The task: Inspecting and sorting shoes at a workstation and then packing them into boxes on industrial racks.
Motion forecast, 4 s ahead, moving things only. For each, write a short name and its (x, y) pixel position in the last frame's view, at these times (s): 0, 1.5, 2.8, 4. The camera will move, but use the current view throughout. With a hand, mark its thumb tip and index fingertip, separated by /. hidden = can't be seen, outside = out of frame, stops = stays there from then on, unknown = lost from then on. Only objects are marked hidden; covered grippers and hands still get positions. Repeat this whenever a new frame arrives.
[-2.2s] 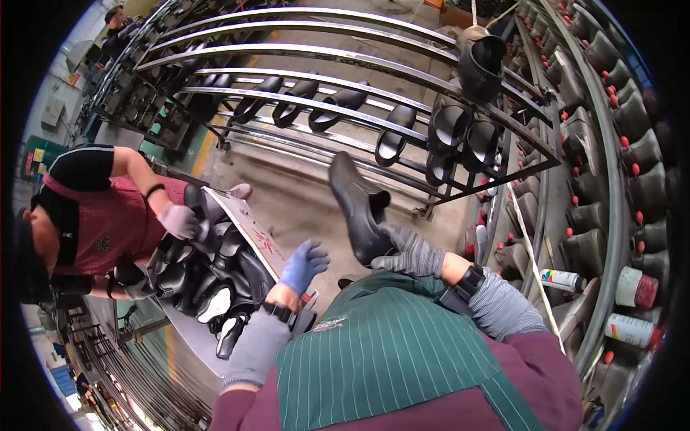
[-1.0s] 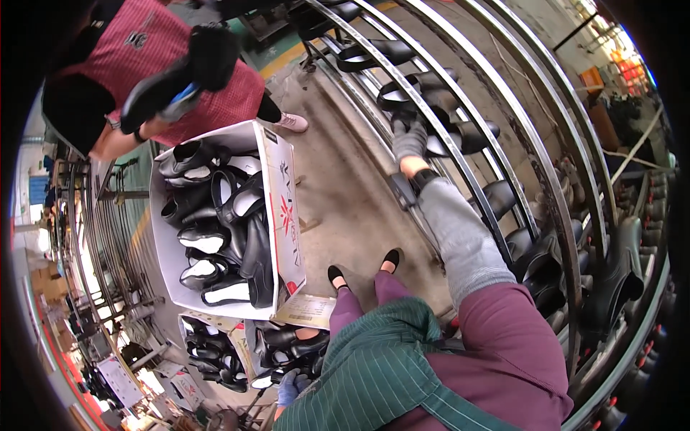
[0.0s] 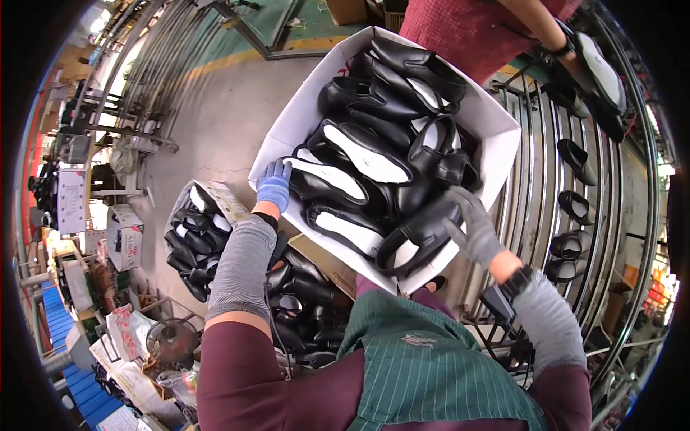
black slip-on shoe: (420, 237) (610, 348) (629, 344) (629, 344)
black slip-on shoe: (329, 181) (389, 233) (548, 331) (526, 368)
black slip-on shoe: hidden hidden (521, 283) (551, 324)
left hand: (281, 187)/(287, 160) (439, 270)/(469, 241) (497, 269)/(493, 285) (522, 334)/(527, 320)
right hand: (447, 223)/(451, 193) (566, 375)/(579, 374) (521, 366)/(520, 348) (513, 362)/(524, 362)

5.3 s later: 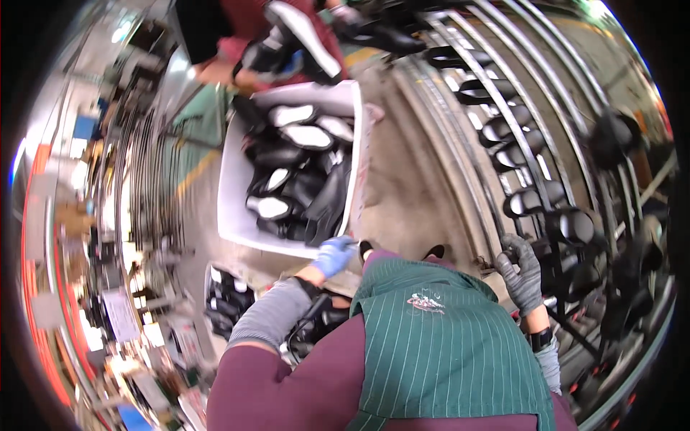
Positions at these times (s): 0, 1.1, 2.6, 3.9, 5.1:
black slip-on shoe: (329, 205) (309, 178) (500, 172) (569, 197) (569, 197)
black slip-on shoe: hidden hidden (250, 208) (417, 164) (459, 186)
black slip-on shoe: (275, 207) (269, 202) (254, 239) (310, 223) (313, 204)
left hand: (356, 247)/(354, 241) (272, 217)/(273, 199) (248, 219)/(255, 221) (295, 212)/(292, 189) (303, 259)/(307, 232)
right hand: (501, 257)/(506, 238) (306, 191)/(325, 184) (462, 220)/(482, 214) (519, 214)/(492, 197) (436, 244)/(446, 233)

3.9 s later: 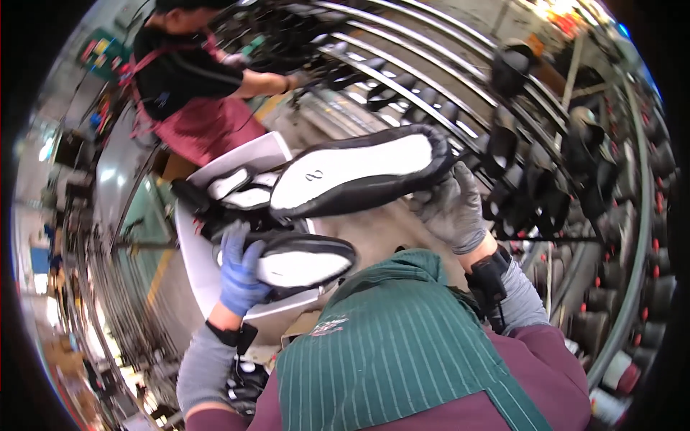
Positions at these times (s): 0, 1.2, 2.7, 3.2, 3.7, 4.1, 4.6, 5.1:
black slip-on shoe: (361, 172) (402, 179) (387, 90) (387, 90) (387, 90) (387, 90) (387, 90) hidden
black slip-on shoe: (293, 262) (288, 249) (267, 121) (375, 111) (482, 138) hidden hidden hidden
black slip-on shoe: hidden hidden hidden hidden hidden (278, 258) (275, 257) (284, 223)
black slip-on shoe: hidden hidden hidden hidden hidden (256, 293) (263, 295) (260, 265)
left hand: (272, 264)/(262, 243) (299, 305)/(290, 281) (296, 190)/(254, 171) (299, 220)/(310, 213) (310, 309)/(311, 306) (270, 308)/(257, 304) (259, 285)/(246, 282) (244, 257)/(257, 258)
right hand: (464, 167)/(435, 166) (408, 237)/(411, 224) (354, 168)/(345, 148) (367, 192)/(371, 163) (466, 165)/(473, 155) (329, 232)/(309, 226) (279, 257)/(277, 254) (297, 210)/(297, 222)

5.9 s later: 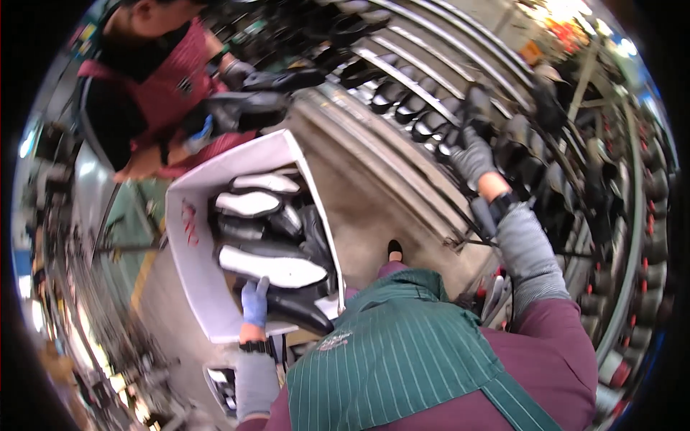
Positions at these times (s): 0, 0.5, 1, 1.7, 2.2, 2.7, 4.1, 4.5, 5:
black slip-on shoe: (474, 113) (489, 125) stops
black slip-on shoe: (291, 308) (417, 217) (448, 111) (455, 92) stops
black slip-on shoe: (272, 266) (352, 224) (328, 284) (401, 252) (440, 84) (435, 80) stops
black slip-on shoe: hidden hidden hidden hidden (319, 249) (319, 249) (371, 293) (461, 236) (459, 209)
black slip-on shoe: hidden hidden hidden hidden hidden hidden (250, 289) (265, 268) (295, 276)
black slip-on shoe: hidden hidden hidden hidden hidden (292, 297) (268, 308) (232, 278) (257, 294)
left hand: (266, 279)/(265, 280) (384, 260)/(369, 248) (304, 236)/(327, 213) (381, 203)/(403, 191) (311, 317)/(316, 307) (288, 302)/(268, 294) (246, 322)/(246, 309) (249, 295)/(257, 284) (278, 316)/(292, 311)
right hand: (453, 140)/(461, 127) (452, 200)/(427, 181) (457, 146)/(459, 131) (461, 153)/(432, 170) (431, 97)/(429, 87) (342, 240)/(326, 229) (394, 338)/(384, 288) (451, 279)/(451, 247) (459, 261)/(457, 234)

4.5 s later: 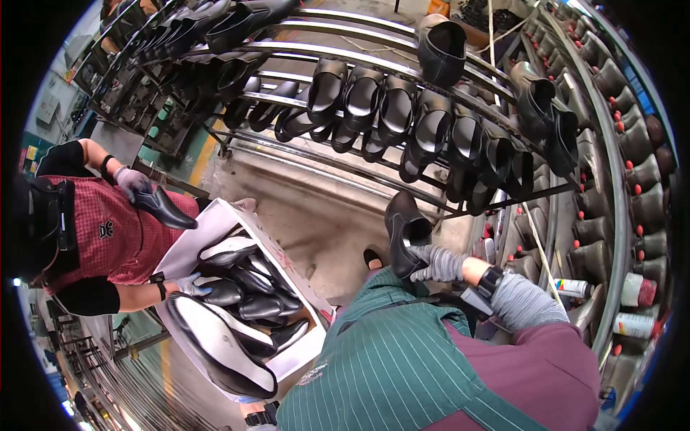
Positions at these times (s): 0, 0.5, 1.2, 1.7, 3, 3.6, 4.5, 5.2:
black slip-on shoe: (441, 50) (441, 50) (441, 50) (441, 50) (441, 50) (441, 50) (441, 50) (460, 44)
black slip-on shoe: (408, 233) (401, 203) (345, 231) (267, 174) hidden hidden hidden hidden
black slip-on shoe: (244, 329) (268, 328) (287, 361) (275, 367) (209, 294) (350, 141) (345, 25) (345, 25)
black slip-on shoe: (219, 347) (240, 352) (266, 390) (253, 394) (176, 345) (241, 316) (401, 22) (498, 80)
left hand: (239, 356)/(242, 345) (268, 367)/(277, 359) (308, 391)/(315, 390) (291, 377)/(298, 376) (233, 327)/(249, 335) (255, 320)/(259, 306) (299, 149)/(288, 109) (473, 92)/(466, 61)
right hand: (411, 280)/(401, 248) (420, 254)/(409, 229) (373, 273)/(361, 251) (283, 218)/(279, 193) (252, 256)/(250, 272) (406, 241)/(362, 136) (410, 201)/(377, 189) (516, 107)/(517, 80)

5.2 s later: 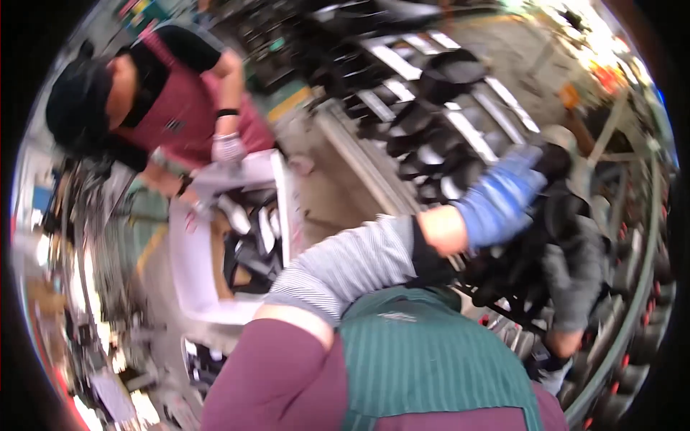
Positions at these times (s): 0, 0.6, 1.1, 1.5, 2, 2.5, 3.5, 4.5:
black slip-on shoe: hidden (262, 258) (262, 258) (261, 260) (281, 255) (277, 251) (411, 165) (513, 139)
black slip-on shoe: hidden (229, 262) (229, 262) (229, 262) (228, 254) (251, 251) (227, 254) (297, 256)
black slip-on shoe: hidden (270, 286) (270, 286) (275, 287) (254, 276) (245, 280) (237, 291) (294, 288)
left hand: (529, 212)/(542, 180) (265, 308)/(258, 303) (263, 283)/(259, 276) (275, 285)/(280, 281) (231, 283)/(231, 269) (237, 259)/(237, 251) (224, 271)/(213, 259) (261, 285)/(254, 262)
right hand: (556, 253)/(577, 227) (295, 275)/(287, 264) (252, 266)/(245, 253) (255, 267)/(246, 261) (280, 284)/(279, 279) (284, 243)/(292, 244) (385, 244)/(404, 227) (366, 335)/(375, 255)

